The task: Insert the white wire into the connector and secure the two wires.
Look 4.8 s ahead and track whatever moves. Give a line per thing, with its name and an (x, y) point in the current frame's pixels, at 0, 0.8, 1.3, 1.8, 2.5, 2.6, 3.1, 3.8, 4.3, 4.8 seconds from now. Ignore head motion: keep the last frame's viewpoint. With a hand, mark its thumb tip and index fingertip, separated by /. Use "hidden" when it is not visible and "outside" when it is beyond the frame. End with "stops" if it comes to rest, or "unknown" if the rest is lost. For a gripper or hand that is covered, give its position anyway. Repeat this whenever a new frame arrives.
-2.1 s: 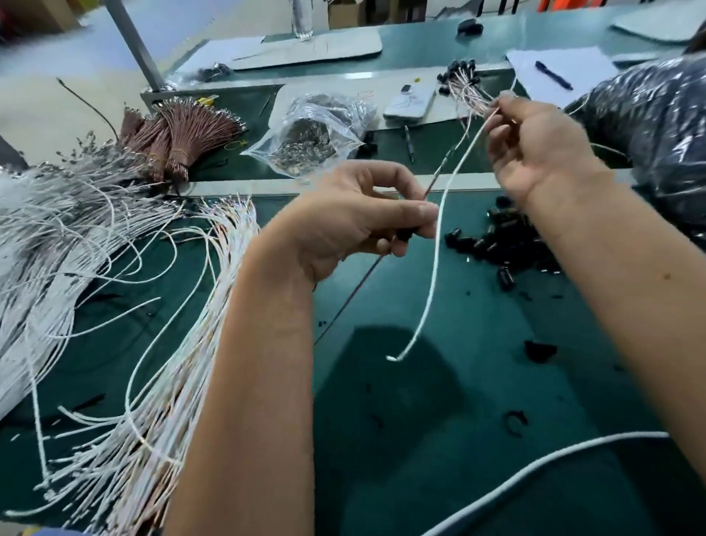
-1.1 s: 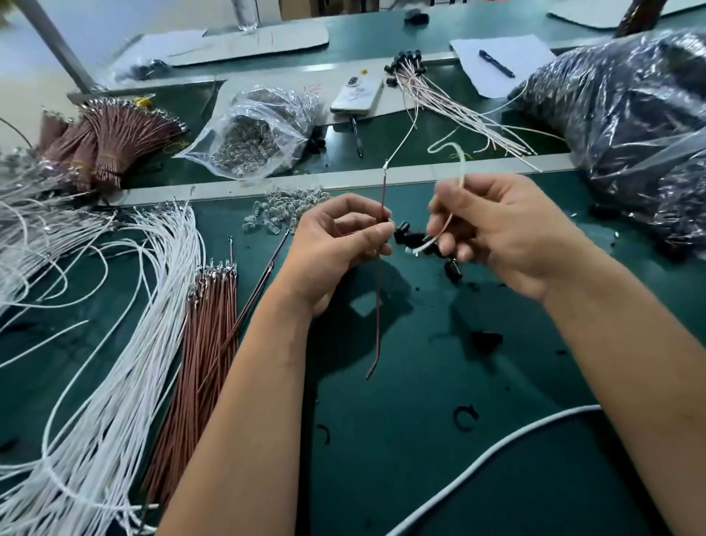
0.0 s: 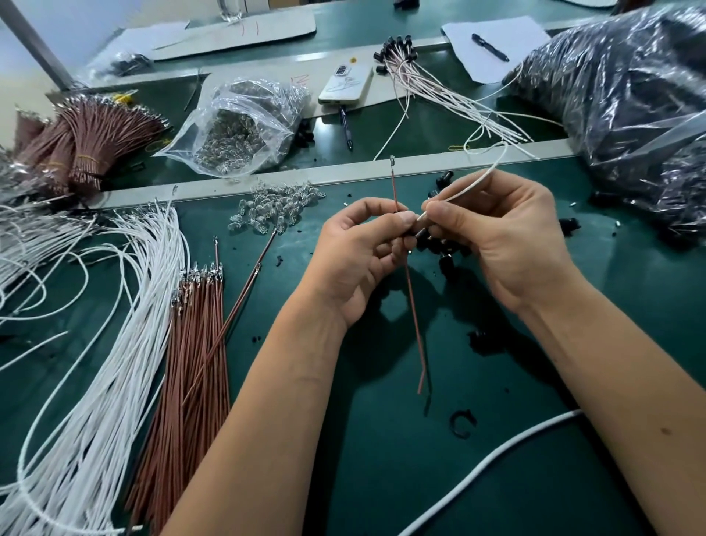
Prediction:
black connector: (400, 221) (404, 216) (400, 218) (417, 214) (426, 215) (424, 214) (424, 218) (425, 221) (420, 234) (421, 222)
brown wire: (410, 287) (417, 275) (414, 275) (399, 270) (385, 263) (441, 189) (442, 194) (451, 200) (375, 275) (387, 266)
white wire: (496, 160) (512, 159) (516, 153) (520, 158) (513, 157) (510, 157) (497, 162) (491, 163) (467, 166) (444, 162)
left hand: (412, 225)/(402, 216) (427, 225)/(402, 217) (422, 223)/(399, 221) (422, 231)/(417, 210) (423, 230)/(429, 212) (424, 230)/(428, 213) (425, 234)/(417, 218) (422, 235)/(415, 220) (418, 250)/(412, 230) (423, 239)/(418, 211)
right hand: (429, 207)/(440, 199) (431, 204)/(445, 199) (425, 208)/(438, 203) (451, 190)/(458, 184) (447, 192)/(452, 188) (448, 195)/(449, 192) (440, 206)/(443, 214) (425, 215)/(437, 221) (423, 214)/(435, 243) (436, 187)/(430, 210)

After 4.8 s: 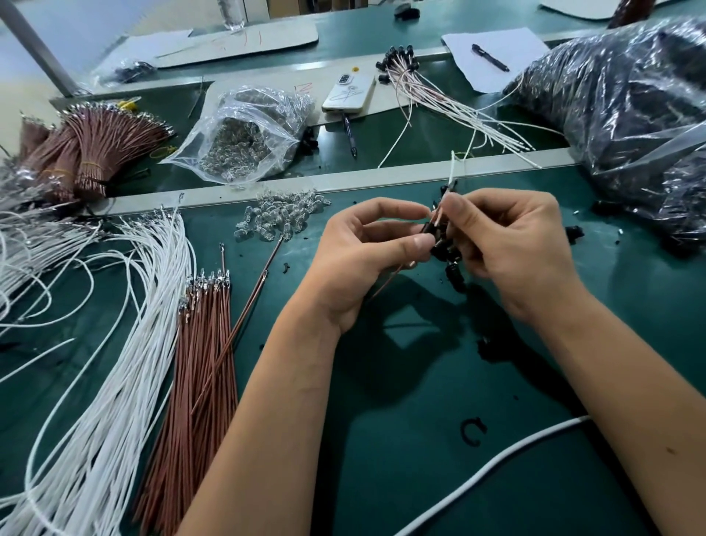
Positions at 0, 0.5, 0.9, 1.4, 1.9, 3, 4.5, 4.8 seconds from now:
black connector: (429, 230) (410, 214) (392, 206) (390, 192) (366, 184) (378, 201) (396, 212) (405, 215)
brown wire: (395, 273) (397, 274) (399, 287) (390, 286) (399, 280) (403, 318) (412, 311) (411, 312)
white wire: (452, 171) (405, 182) (388, 184) (397, 236) (408, 274) (405, 351) (408, 362) (406, 362)
left hand: (431, 247)/(426, 220) (424, 235)/(410, 212) (405, 218)/(393, 207) (399, 210)/(389, 194) (377, 198)/(371, 186) (392, 216)/(382, 200) (399, 221)/(389, 213) (411, 222)/(398, 214)
right hand: (444, 195)/(438, 218) (430, 213)/(434, 228) (404, 253)/(415, 258) (394, 264)/(395, 285) (394, 274)/(409, 299) (392, 284)/(408, 303) (400, 256)/(401, 272) (400, 254)/(414, 266)

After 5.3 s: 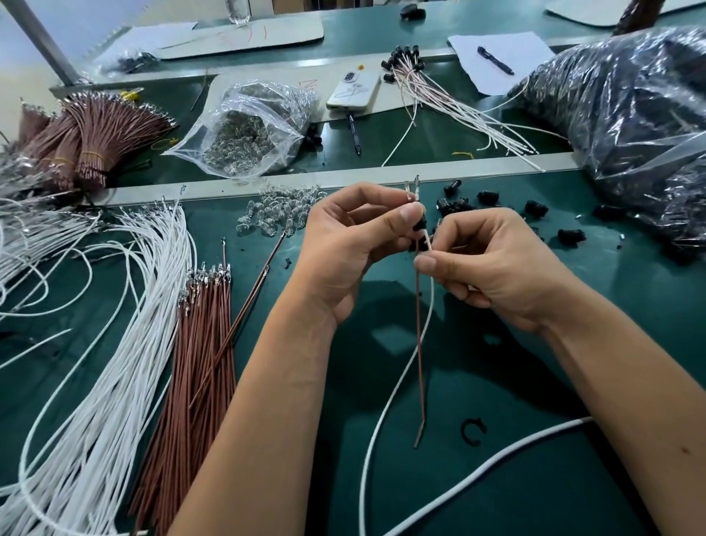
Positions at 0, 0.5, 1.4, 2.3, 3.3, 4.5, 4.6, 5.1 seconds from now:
black connector: (419, 219) (411, 212) (410, 204) (414, 205) (393, 198) (406, 201) (407, 201) (413, 205)
brown wire: (419, 315) (417, 312) (415, 305) (415, 301) (420, 297) stops
white wire: (406, 370) (399, 362) (412, 367) (408, 365) (466, 363) (450, 360) (450, 360) (444, 364)
left hand: (418, 217)/(409, 209) (412, 218)/(400, 207) (410, 229)/(402, 197) (415, 233)/(400, 189) (395, 214)/(394, 186) (417, 227)/(406, 206) (420, 229)/(408, 206) (429, 244)/(412, 209)
right hand: (417, 263)/(441, 266) (415, 241)/(410, 251) (414, 259)/(422, 262) (414, 254)/(420, 256) (427, 234)/(426, 251) (422, 243)/(418, 242) stops

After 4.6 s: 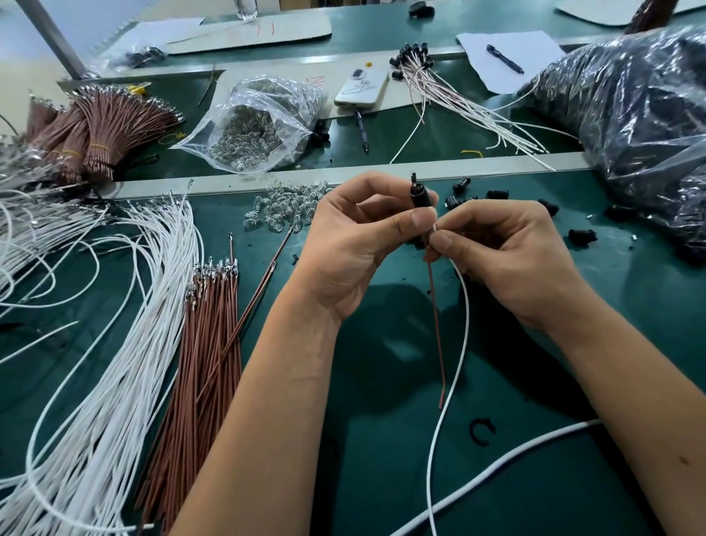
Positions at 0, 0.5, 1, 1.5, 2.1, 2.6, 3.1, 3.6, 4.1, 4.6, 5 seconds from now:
black connector: (420, 197) (427, 201) (426, 202) (406, 195) (420, 195) (436, 205) (437, 207) (443, 209) (444, 216) (439, 214) (433, 200)
brown wire: (434, 296) (436, 297) (432, 297) (413, 234) (454, 302) (467, 290) hidden hidden hidden hidden hidden
white wire: (461, 359) (456, 363) (454, 363) (460, 366) (465, 360) (470, 365) (474, 369) (471, 369) (468, 369) (455, 365) (445, 362)
left hand: (432, 226)/(421, 202) (443, 241)/(427, 204) (438, 234)/(424, 205) (430, 212)/(411, 188) (428, 215)/(425, 197) (445, 235)/(438, 202) (447, 236)/(443, 188) (450, 236)/(447, 175) (452, 240)/(453, 194) (457, 239)/(454, 190) (444, 227)/(442, 200)
right hand: (433, 242)/(429, 239) (434, 239)/(430, 238) (425, 241)/(432, 250) (415, 236)/(432, 239) (427, 229)/(423, 233) (446, 211)/(433, 215) (451, 213)/(435, 217) (445, 218)/(434, 218) (446, 226)/(441, 232) (455, 215)/(447, 216) (446, 214)/(440, 222)

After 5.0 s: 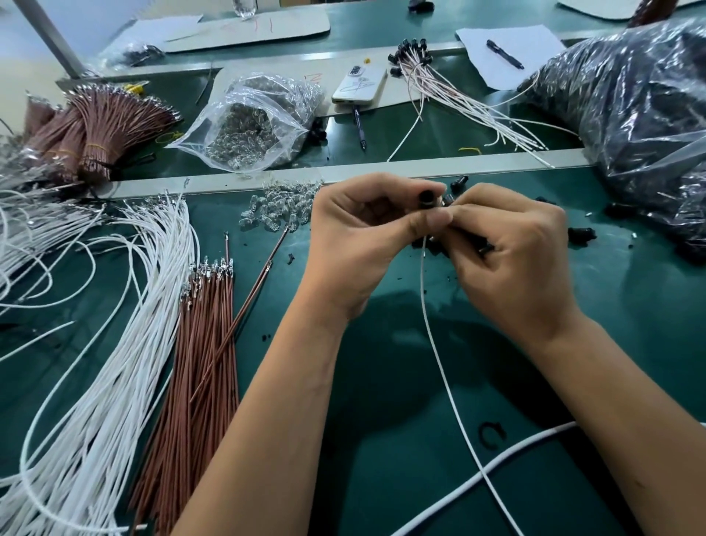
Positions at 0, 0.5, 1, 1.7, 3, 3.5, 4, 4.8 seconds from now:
black connector: (427, 199) (229, 180) (246, 168) (364, 178) (416, 230) (424, 245) (431, 228) (429, 98)
brown wire: hidden (326, 298) (330, 303) (352, 298) (339, 333) (332, 350) (365, 286) (423, 176)
white wire: (439, 362) (312, 392) (308, 397) (315, 450) (316, 427) (317, 439) (321, 458) (387, 341)
small clear bulb: hidden hidden hidden hidden (429, 225) (436, 241) (447, 221) (429, 85)
left hand: (439, 226)/(436, 198) (240, 183)/(246, 188) (256, 175)/(254, 181) (373, 198)/(362, 183) (414, 248)/(418, 225) (422, 260)/(430, 232) (430, 247)/(424, 230) (448, 122)/(419, 128)
right hand: (442, 213)/(435, 221) (316, 205)/(330, 207) (295, 228)/(307, 225) (395, 214)/(385, 204) (437, 229)/(444, 229) (438, 248)/(443, 250) (454, 215)/(452, 220) (414, 198)/(412, 221)

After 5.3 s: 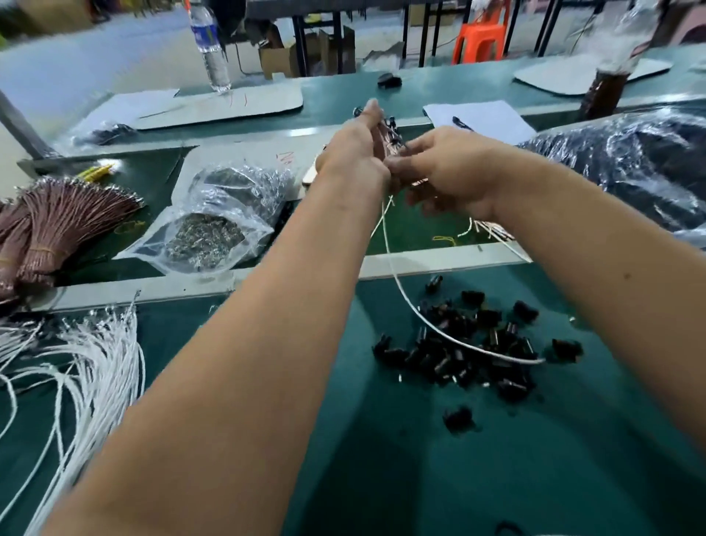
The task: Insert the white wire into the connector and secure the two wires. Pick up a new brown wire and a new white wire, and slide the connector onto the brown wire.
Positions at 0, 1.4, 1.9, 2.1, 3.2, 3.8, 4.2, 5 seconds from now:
black connector: hidden hidden hidden hidden hidden (380, 336) (386, 336) (396, 344)
brown wire: hidden hidden hidden (166, 424) (416, 279) (531, 293) (531, 301) (531, 320)
left hand: (388, 109)/(387, 128) (292, 271)/(280, 271) (120, 321)/(95, 332) (122, 313)/(98, 324) (398, 336)/(385, 334) (377, 355)/(368, 323) (382, 354)/(372, 337) (390, 364)/(382, 341)
right hand: (378, 161)/(388, 177) (320, 358)/(329, 353) (179, 451)/(174, 467) (162, 460)/(181, 457) (403, 322)/(399, 328) (466, 309)/(474, 310) (461, 313)/(472, 316) (429, 334)/(453, 332)

